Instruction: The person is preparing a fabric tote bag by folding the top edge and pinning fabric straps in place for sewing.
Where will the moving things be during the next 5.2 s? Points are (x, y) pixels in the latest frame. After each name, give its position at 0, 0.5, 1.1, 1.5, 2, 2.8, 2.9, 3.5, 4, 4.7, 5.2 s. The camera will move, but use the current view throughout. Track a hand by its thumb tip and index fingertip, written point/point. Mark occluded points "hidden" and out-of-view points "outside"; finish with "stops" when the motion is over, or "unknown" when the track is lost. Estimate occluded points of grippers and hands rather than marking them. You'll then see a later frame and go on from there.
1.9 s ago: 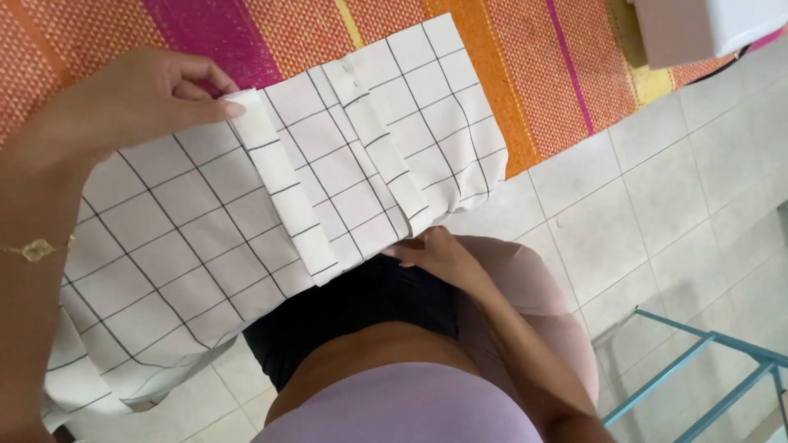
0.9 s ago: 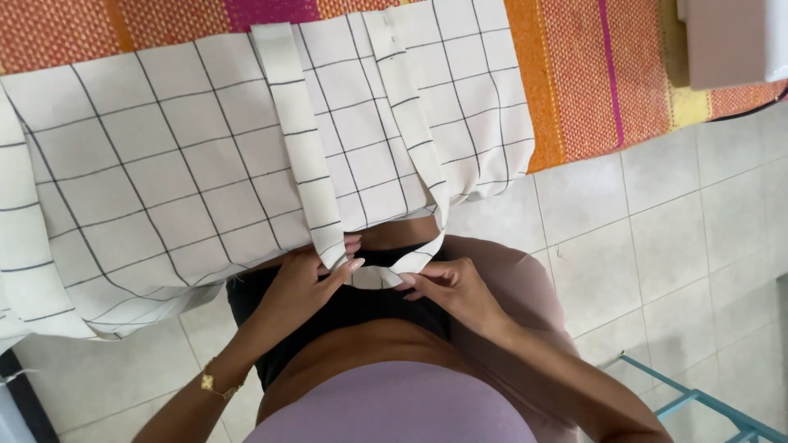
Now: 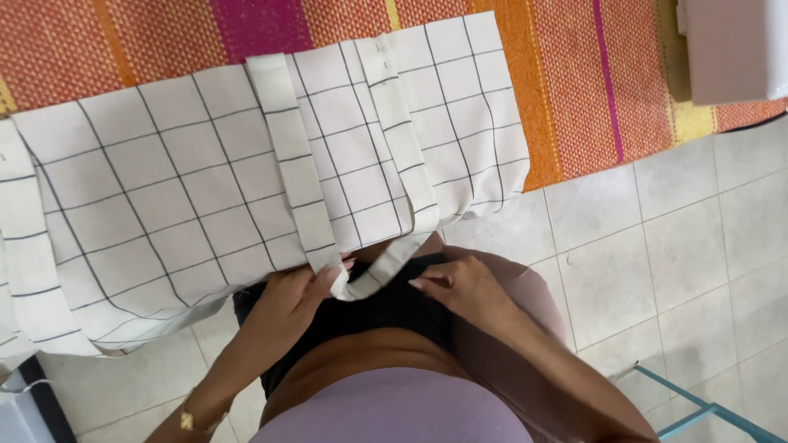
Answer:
white checked fabric panel: (252, 178) (245, 186) (255, 170) (248, 167) (191, 189) (256, 183) (257, 182) (253, 187) (243, 195) (252, 194) (253, 188)
white checked fabric strap: (357, 289) (311, 238) (317, 201) (313, 204) (296, 207) (356, 191) (360, 175) (329, 186) (398, 188) (407, 182) (353, 66)
left hand: (336, 270)/(334, 303) (232, 124)/(214, 83) (240, 70)/(260, 80) (244, 56)/(257, 49) (279, 174)/(295, 177) (153, 139)/(91, 124) (132, 139)/(50, 112) (159, 137)/(83, 116) (158, 132)/(137, 152) (165, 138)/(87, 124) (157, 134)/(102, 137)
right hand: (416, 285)/(416, 287) (302, 178)/(324, 137) (310, 134)/(331, 81) (298, 135)/(329, 77) (351, 151)/(333, 128) (350, 183)/(356, 171) (364, 157)/(361, 151) (300, 137)/(306, 145) (267, 170)/(201, 122) (291, 122)/(273, 77) (370, 99)/(357, 50)

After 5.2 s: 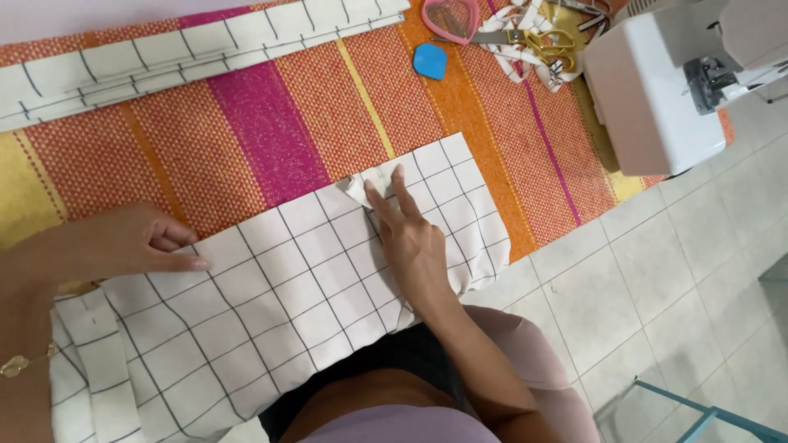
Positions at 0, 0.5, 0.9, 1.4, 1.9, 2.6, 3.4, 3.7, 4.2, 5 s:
white checked fabric strap: (367, 191) (437, 288) (437, 285) (415, 290) (353, 313) (358, 319) (357, 318) (357, 316) (353, 318) (353, 322)
left hand: (213, 269)/(170, 281) (209, 265)/(193, 279) (212, 260)/(220, 253) (211, 265)/(222, 256) (226, 260)/(213, 259) (292, 195)/(265, 225) (299, 210)/(298, 215) (298, 217)/(296, 211) (298, 219)/(288, 210) (301, 222)/(291, 229)
right hand: (382, 211)/(371, 181) (437, 178)/(430, 157) (443, 173)/(433, 156) (275, 279)/(240, 263) (315, 233)/(295, 235) (309, 234)/(304, 258) (308, 230)/(304, 256) (322, 226)/(322, 244) (465, 19)/(471, 20) (457, 20)/(457, 13)

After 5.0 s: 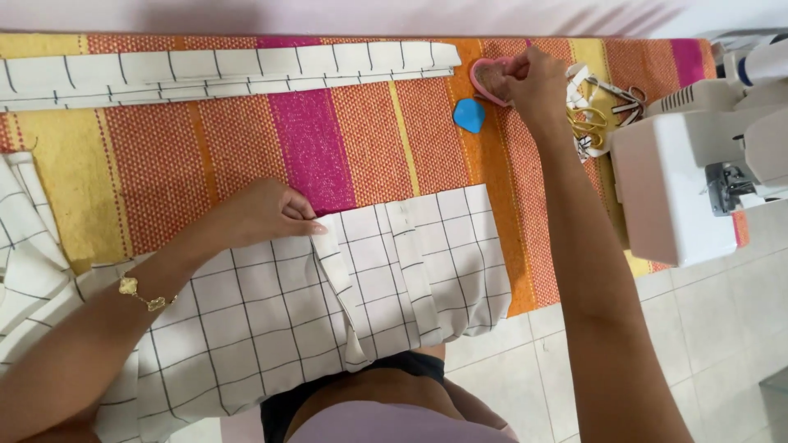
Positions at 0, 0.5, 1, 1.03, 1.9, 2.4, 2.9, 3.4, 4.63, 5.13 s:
white checked fabric panel: (295, 308) (298, 311) (286, 301) (285, 300) (294, 292) (291, 295) (296, 288) (309, 292) (335, 318) (341, 326)
white checked fabric strap: (353, 338) (356, 346) (357, 340) (356, 340) (354, 339) (358, 339) (362, 334) (366, 341) (447, 383) outside
small metal sewing pin: hidden hidden (408, 121) (409, 123) (339, 249) (326, 250) (330, 235) stops
left hand: (327, 235)/(316, 238) (329, 232)/(307, 241) (331, 230)/(323, 230) (330, 230)/(323, 228) (322, 227)/(326, 218) (326, 231)/(331, 222) (340, 200)/(345, 212) (414, 212)/(412, 211) (321, 325)/(363, 327) (330, 376)/(367, 362)
right hand: (506, 78)/(507, 72) (512, 79)/(507, 61) (407, 123)/(409, 125) (408, 125)/(409, 125) (330, 260)/(334, 265) (324, 256)/(330, 266) (393, 242)/(399, 244) (411, 221)/(418, 223) outside unknown

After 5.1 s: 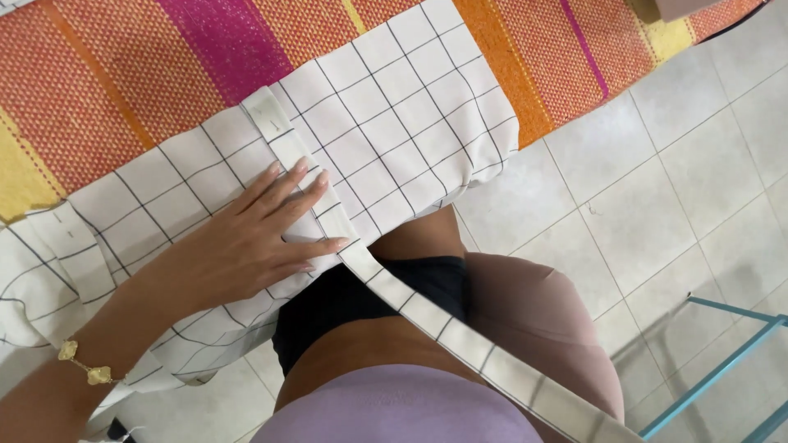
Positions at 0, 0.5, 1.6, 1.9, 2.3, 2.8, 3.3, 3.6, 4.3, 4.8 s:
white checked fabric panel: (283, 197) (282, 205) (282, 205) (282, 205) (282, 205) (283, 198) (308, 194) (306, 174) (292, 193) (298, 187)
white checked fabric strap: (425, 314) (421, 338) (417, 282) (408, 262) (403, 258) (399, 226) (427, 223) (415, 243) (448, 235) (440, 177)
left hand: (312, 265)/(347, 240) (439, 312)/(487, 289) (509, 272)/(478, 283) (444, 231)/(474, 215) (415, 95)/(411, 83) (323, 63)/(316, 66) (456, 43)/(447, 35) (456, 40)/(426, 10) outside/(400, 27) (374, 21)/(379, 41)

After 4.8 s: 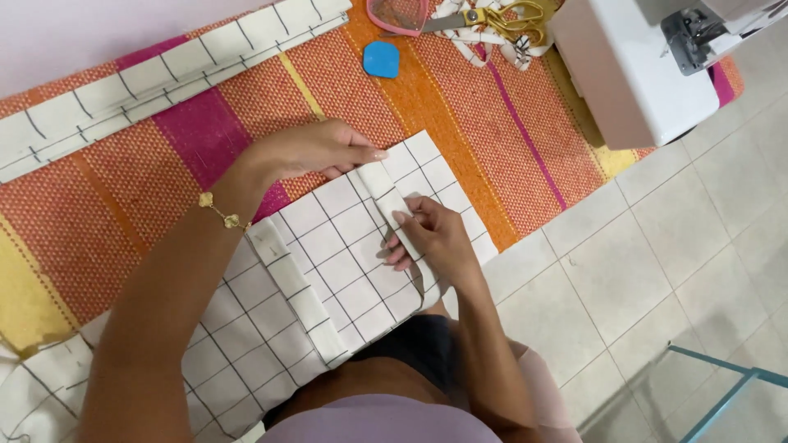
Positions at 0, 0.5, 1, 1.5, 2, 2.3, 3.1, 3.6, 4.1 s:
white checked fabric panel: (295, 295) (296, 295) (292, 284) (292, 280) (291, 279) (295, 273) (294, 282) stops
white checked fabric strap: (425, 289) (423, 286) (421, 283) (419, 280) (417, 278) stops
small metal sewing pin: hidden hidden hidden (468, 125) (514, 115) (535, 159) (419, 186) (374, 179) (377, 185)
left hand: (368, 156)/(372, 165) (374, 177)/(378, 167) stops
right hand: (395, 217)/(389, 219) (392, 220)/(391, 218) (493, 106)/(502, 99) (468, 128)/(485, 117) (502, 114)/(509, 113) (527, 158)/(536, 155) (420, 179)/(423, 176) (372, 191)/(374, 183) (374, 195)/(386, 174)

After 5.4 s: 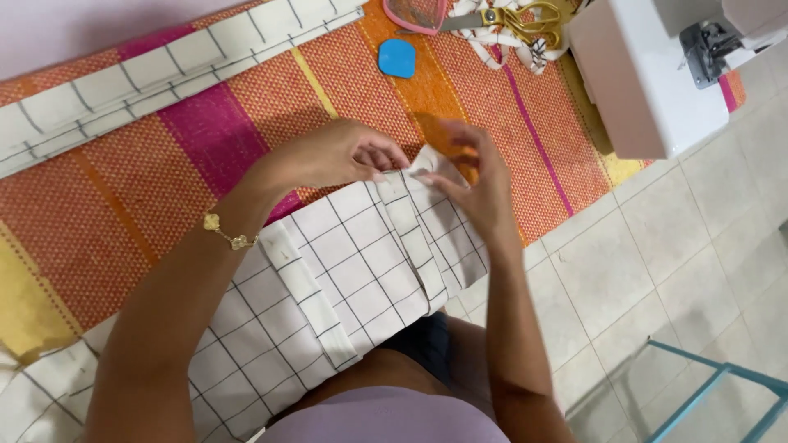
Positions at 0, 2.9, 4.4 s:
white checked fabric panel: (308, 295) (315, 355) (193, 344)
white checked fabric strap: (431, 285) outside (358, 429)
left hand: (376, 188)/(403, 174) outside outside
right hand: (416, 183)/(445, 140) outside outside

